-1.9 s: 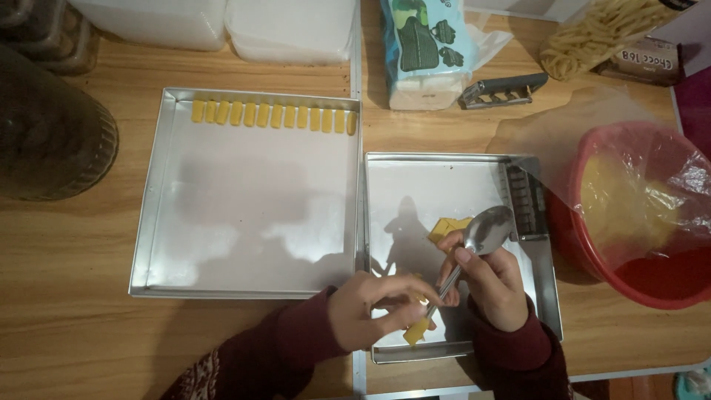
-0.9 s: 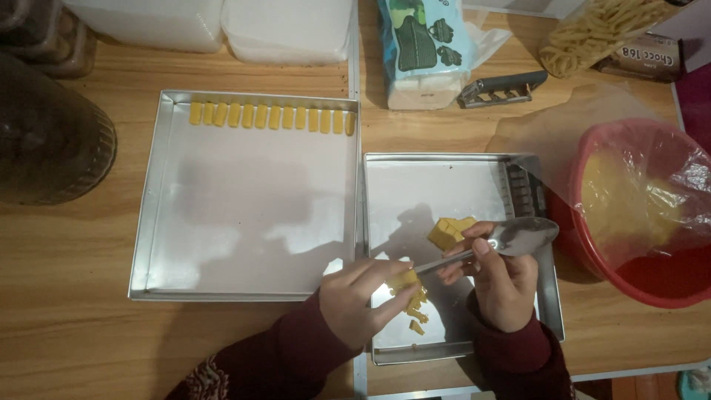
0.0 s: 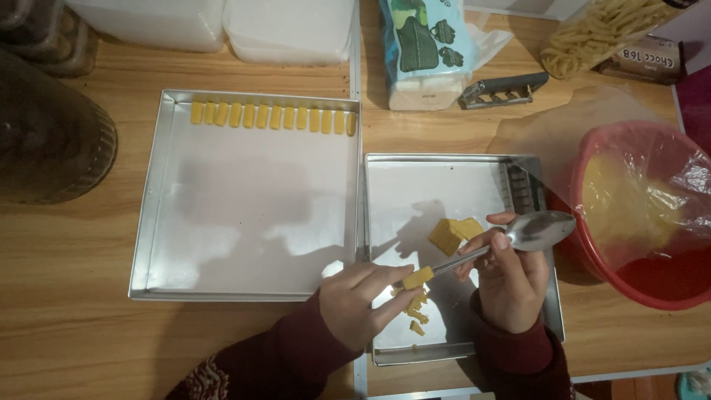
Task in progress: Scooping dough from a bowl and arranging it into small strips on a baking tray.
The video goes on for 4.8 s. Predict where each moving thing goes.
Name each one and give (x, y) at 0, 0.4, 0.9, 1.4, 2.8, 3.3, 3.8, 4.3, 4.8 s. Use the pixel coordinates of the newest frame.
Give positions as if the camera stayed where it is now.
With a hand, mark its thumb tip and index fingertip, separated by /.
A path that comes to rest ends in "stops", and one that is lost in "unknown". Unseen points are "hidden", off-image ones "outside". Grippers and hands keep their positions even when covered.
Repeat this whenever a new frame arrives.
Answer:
metal spoon: (495, 246) (495, 245) (499, 244) (489, 249) (454, 259) (484, 244) (484, 250) (480, 251) (479, 254)
yellow dough strip: (417, 278) (419, 275) (422, 273) (425, 305) (432, 336) (407, 278) stops
left hand: (420, 294)/(409, 270) (424, 299)/(411, 264) (418, 295)/(412, 259) (429, 332)/(437, 293) (428, 377)/(445, 282) (417, 290)/(414, 260) (413, 283)/(414, 265) (415, 291)/(413, 259) (409, 281)/(415, 257)
right hand: (498, 239)/(490, 222) (498, 237)/(489, 221) (502, 237)/(492, 221) (488, 240)/(470, 230) (456, 255)/(441, 230) (482, 240)/(488, 224) (477, 243)/(479, 233) (476, 246)/(477, 234) (476, 249)/(476, 236)

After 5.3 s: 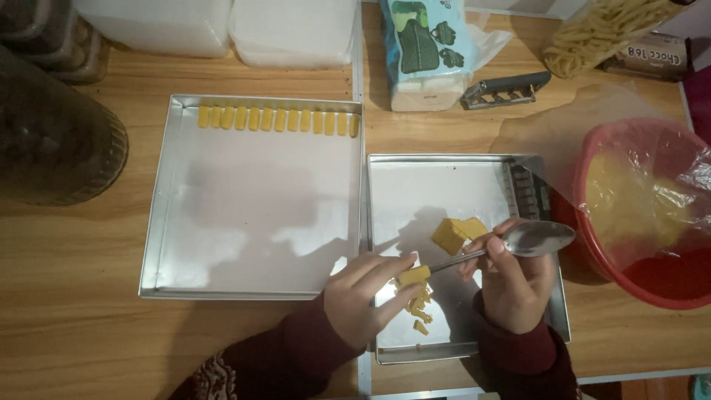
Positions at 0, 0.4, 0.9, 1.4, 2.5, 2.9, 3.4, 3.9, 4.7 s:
metal spoon: (492, 250) (495, 250) (509, 249) (496, 248) (513, 245) (517, 246) (520, 250) (495, 249) (525, 249)
yellow dough strip: (413, 276) (413, 276) (427, 269) (418, 271) (432, 259) (435, 259) (437, 268) (419, 283) (400, 269)
left hand: (420, 288)/(413, 261) (418, 286)/(409, 267) (407, 286)/(407, 265) (390, 272)/(396, 283) (424, 295)/(415, 301) (406, 285)/(420, 290) (402, 285)/(408, 257) (429, 284)/(421, 277) (414, 279)/(408, 263)
right hand: (491, 243)/(493, 231) (496, 246)/(499, 234) (511, 242)/(515, 233) (500, 240)/(502, 229) (519, 237)/(521, 229) (522, 238)/(526, 229) (526, 242)/(529, 232) (493, 243)/(491, 236) (531, 239)/(535, 229)

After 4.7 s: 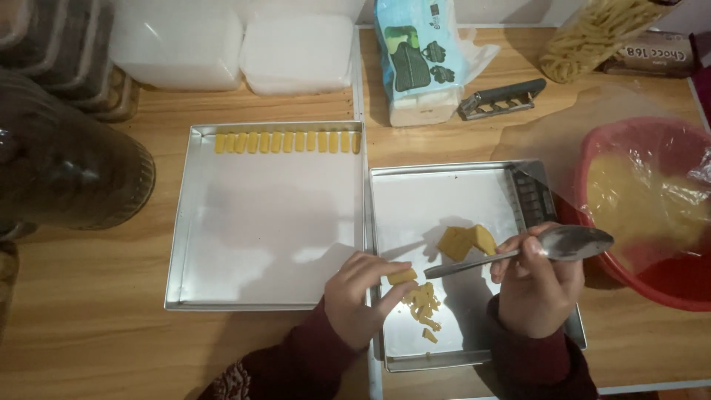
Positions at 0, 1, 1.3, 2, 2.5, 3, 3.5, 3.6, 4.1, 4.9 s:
yellow dough strip: (401, 277) (264, 197) (197, 151) (204, 149) (207, 148) (209, 148) (211, 147) (211, 147) hidden hidden
left hand: (415, 285)/(409, 270) (264, 205)/(266, 195) (195, 145)/(194, 140) (207, 155)/(212, 139) (201, 146)/(207, 139) (206, 146)/(206, 135) (194, 131)/(195, 135) (193, 139)/(197, 140) (207, 149)/(199, 146) (203, 149)/(197, 148)
right hand: (527, 242)/(530, 233) (518, 245)/(519, 234) (515, 246)/(516, 235) (518, 251)/(519, 240) (519, 250)/(520, 240) (519, 250)/(519, 239) (518, 246)/(518, 235) (518, 246)/(518, 233) (517, 242)/(518, 232) (525, 242)/(527, 232)

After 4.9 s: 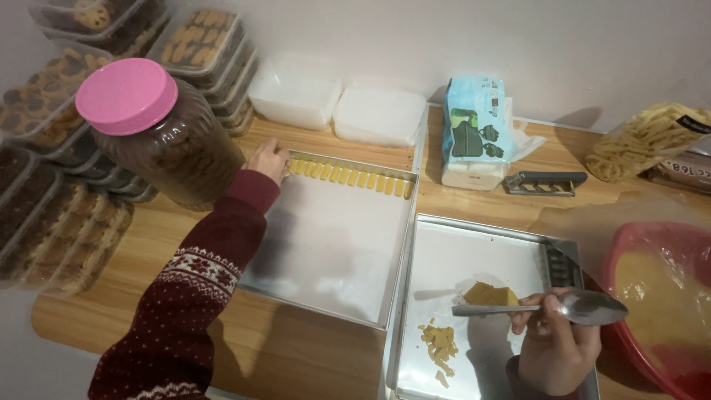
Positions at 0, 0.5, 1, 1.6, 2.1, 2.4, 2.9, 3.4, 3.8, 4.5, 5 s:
metal spoon: (543, 308) (588, 307) (519, 307) (535, 305) (588, 289) (566, 284) (555, 285) (549, 284) (547, 284) (552, 270) (552, 268)
left hand: (284, 170)/(281, 168) (339, 196)/(342, 186) (460, 318)/(460, 309) (458, 318)/(456, 338) (466, 339)/(463, 342) (468, 345)/(463, 339) (456, 324)/(468, 330) (459, 326)/(466, 330) (459, 327)/(467, 329) (452, 340)/(465, 334) (449, 336)/(464, 336)
right hand: (548, 302)/(552, 294) (596, 300)/(602, 294) (530, 304)/(521, 290) (519, 305)/(514, 304) (577, 286)/(575, 287) (556, 284)/(550, 284) (547, 283)/(544, 284) (542, 283)/(540, 285) (539, 282)/(536, 285) (545, 270)/(543, 274) (542, 269)/(541, 273)

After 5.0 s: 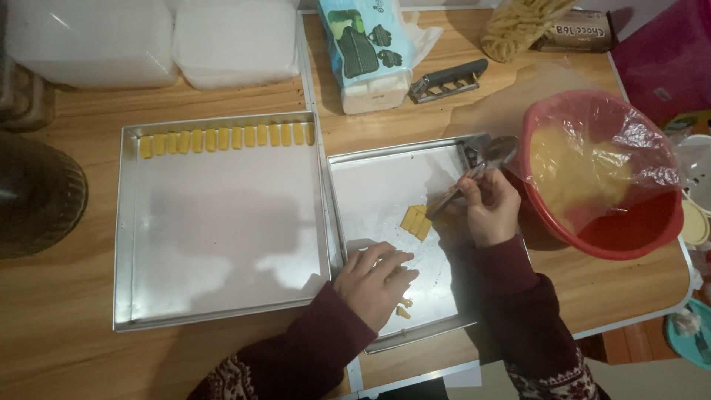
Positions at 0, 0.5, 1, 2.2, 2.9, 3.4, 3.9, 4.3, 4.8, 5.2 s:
metal spoon: (472, 176) (464, 183) (445, 200) (462, 225) (463, 236) (462, 230) (478, 246) (469, 223) (466, 226) (462, 235)
yellow dough strip: (423, 229) (422, 235) (417, 258) (387, 259) (386, 266) (401, 273) stops
left hand: (395, 278)/(409, 274) (396, 280)/(406, 271) (415, 280)/(405, 252) (398, 259)/(394, 256) (394, 263)/(393, 262) (403, 276)/(405, 254) (407, 278)/(409, 265) (415, 303)/(411, 257) (412, 289)/(415, 255) (404, 275)/(411, 262)
right hand: (464, 180)/(464, 184) (456, 186)/(457, 190) (440, 202)/(443, 209) (457, 222)/(453, 231) (455, 236)/(446, 242) (464, 220)/(450, 234) (473, 247)/(455, 259) (467, 214)/(453, 240) (461, 219)/(452, 236) (453, 236)/(445, 243)

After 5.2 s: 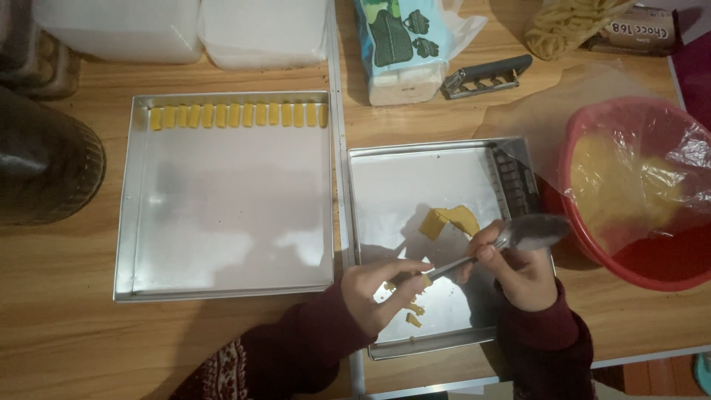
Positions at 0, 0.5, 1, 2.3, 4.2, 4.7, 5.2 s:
yellow dough strip: (422, 281) (416, 282) (423, 289) (404, 280) hidden (415, 270) (430, 265)
left hand: (423, 285)/(431, 272) (424, 295)/(429, 268) (427, 297)/(434, 290) (422, 289)/(416, 266) unknown
right hand: (481, 249)/(471, 255) (481, 246)/(470, 254) (481, 246)/(468, 262) (472, 259)/(469, 266) (488, 242)/(487, 214) (482, 252)/(465, 253) (500, 249)/(488, 254)

